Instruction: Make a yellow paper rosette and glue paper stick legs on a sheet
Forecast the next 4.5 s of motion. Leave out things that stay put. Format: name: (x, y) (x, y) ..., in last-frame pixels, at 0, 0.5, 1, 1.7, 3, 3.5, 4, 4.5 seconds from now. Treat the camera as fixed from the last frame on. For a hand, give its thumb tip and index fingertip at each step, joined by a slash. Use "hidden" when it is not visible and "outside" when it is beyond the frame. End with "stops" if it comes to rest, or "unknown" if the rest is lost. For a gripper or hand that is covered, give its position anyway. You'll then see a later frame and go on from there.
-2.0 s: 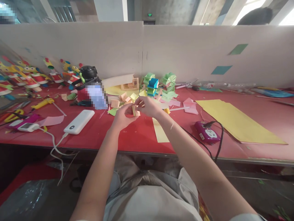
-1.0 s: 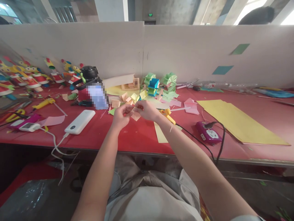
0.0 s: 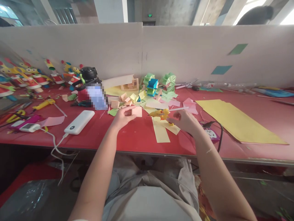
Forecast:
yellow hot glue gun: (162, 114) (164, 109) (155, 112) (154, 114) (167, 113) (170, 114) stops
stack of folded paper rosette segments: (136, 112) (137, 114) (140, 116) (140, 116) (136, 113) (130, 112) (131, 112) (133, 112)
folded peach paper piece: (115, 104) (115, 104) (115, 104) (115, 104) (115, 104) (115, 104) (126, 102) (140, 99)
left hand: (137, 116)/(136, 107) (138, 118)/(137, 109) (141, 121)/(140, 112) (142, 121)/(139, 112) (138, 118)/(135, 110) (133, 117)/(129, 109) (132, 116)/(130, 110) (137, 117)/(133, 109)
right hand: (167, 120)/(173, 120) (160, 115)/(162, 116) (152, 117)/(153, 118) (152, 118)/(152, 118) (168, 121)/(177, 122) (134, 102)/(130, 104) (116, 104)/(113, 103) (136, 97)/(143, 97)

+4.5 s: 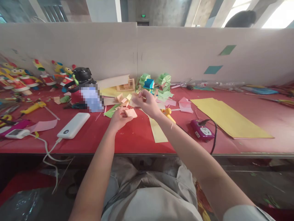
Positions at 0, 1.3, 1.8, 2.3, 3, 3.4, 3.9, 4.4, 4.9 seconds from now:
stack of folded paper rosette segments: (130, 113) (133, 114) (136, 113) (137, 115) (139, 116) (139, 116) (138, 116) (139, 117) (140, 118)
folded peach paper piece: (136, 99) (146, 116) (146, 115) (144, 115) (142, 117) (141, 116) (139, 116) (140, 117) (141, 119)
left hand: (134, 118)/(130, 110) (137, 118)/(132, 110) (139, 119)/(134, 109) (139, 122)/(138, 111) (142, 123)/(140, 111) (142, 124)/(138, 109) (137, 119)/(136, 109) (139, 119)/(138, 113) (142, 123)/(141, 110)
right hand: (132, 98)/(139, 97) (143, 112)/(143, 107) (142, 112)/(143, 108) (141, 112)/(143, 108) (139, 113)/(141, 112) (139, 113)/(140, 111) (137, 117)/(135, 113) (138, 114)/(140, 114) (138, 113)/(140, 113)

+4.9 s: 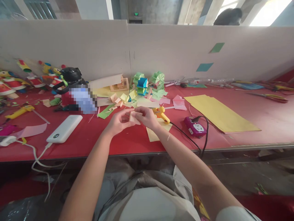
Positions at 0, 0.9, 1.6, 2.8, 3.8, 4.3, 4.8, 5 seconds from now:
yellow hot glue gun: (159, 112) (159, 112) (150, 109) (146, 113) (161, 109) (158, 113) (161, 113) (161, 113)
stack of folded paper rosette segments: (134, 118) (130, 116) (133, 118) (132, 117) (130, 115) (130, 114) (128, 114) (127, 114)
folded peach paper piece: (135, 118) (132, 116) (134, 118) (133, 118) (131, 115) (131, 114) stops
left hand: (136, 123)/(135, 110) (132, 121)/(129, 111) (136, 123)/(133, 112) (135, 121)/(131, 112) (133, 120)/(129, 111) (133, 120)/(128, 110) stops
right hand: (132, 113)/(133, 113) (164, 121)/(170, 116) (149, 116)/(148, 113) (147, 119)/(149, 118) (160, 117)/(164, 116) (168, 121)/(177, 122) (131, 100)/(125, 97) (131, 99)/(125, 98)

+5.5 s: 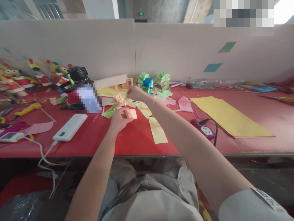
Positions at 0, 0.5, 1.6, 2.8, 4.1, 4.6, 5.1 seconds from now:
yellow hot glue gun: (168, 114) (168, 114) (168, 114) (168, 114) (164, 115) (156, 109) (154, 109)
stack of folded paper rosette segments: (130, 114) (133, 114) (133, 114) (137, 117) (137, 116) (138, 117) (140, 117)
folded yellow paper piece: (135, 104) (139, 110) (137, 112) (138, 115) (138, 114) (139, 116) (140, 117)
left hand: (134, 119)/(129, 110) (137, 120)/(133, 110) (139, 121)/(135, 107) (137, 119)/(133, 109) (139, 120)/(135, 110) (141, 121)/(137, 111) (142, 121)/(138, 111)
right hand: (129, 96)/(127, 96) (137, 110)/(136, 106) (135, 111)/(136, 108) (132, 115)/(135, 113) (165, 121)/(171, 118) (154, 115)/(153, 112) (151, 115)/(150, 111)

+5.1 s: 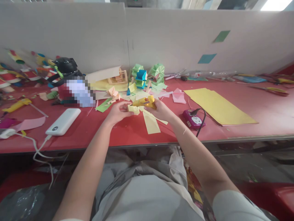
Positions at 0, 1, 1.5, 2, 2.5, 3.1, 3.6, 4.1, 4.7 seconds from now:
yellow hot glue gun: (147, 101) (152, 103) (159, 108) (162, 108) stops
stack of folded paper rosette segments: (133, 110) (131, 108) (129, 108) stops
folded yellow paper piece: (134, 109) (132, 107) (130, 106) (128, 106) (128, 106) (131, 109) hidden hidden hidden
folded yellow paper piece: (133, 88) (133, 88) (133, 88) (133, 88) (132, 92) (131, 99) (131, 105) stops
left hand: (135, 113)/(132, 104) (135, 112)/(130, 103) (132, 111)/(127, 103) (131, 110)/(126, 102) (130, 110)/(126, 102) (132, 111)/(128, 103) stops
right hand: (145, 107)/(144, 103) (152, 109)/(154, 107) (164, 115)/(168, 112) (140, 92)/(133, 87) (130, 85)/(129, 86) (135, 102)/(131, 103) (134, 108)/(129, 108) (135, 109)/(130, 108) (135, 112)/(131, 110)

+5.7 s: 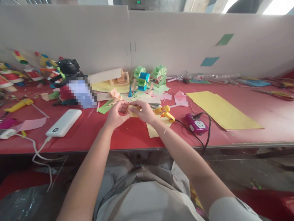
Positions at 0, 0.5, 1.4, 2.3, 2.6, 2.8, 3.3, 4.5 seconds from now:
yellow hot glue gun: (164, 111) (164, 111) (164, 111) (160, 108) (154, 107) (149, 105) (148, 105) (158, 108)
right hand: (130, 108)/(129, 106) (130, 109)/(130, 107) (132, 107)/(134, 103) (159, 113)/(162, 113) unknown

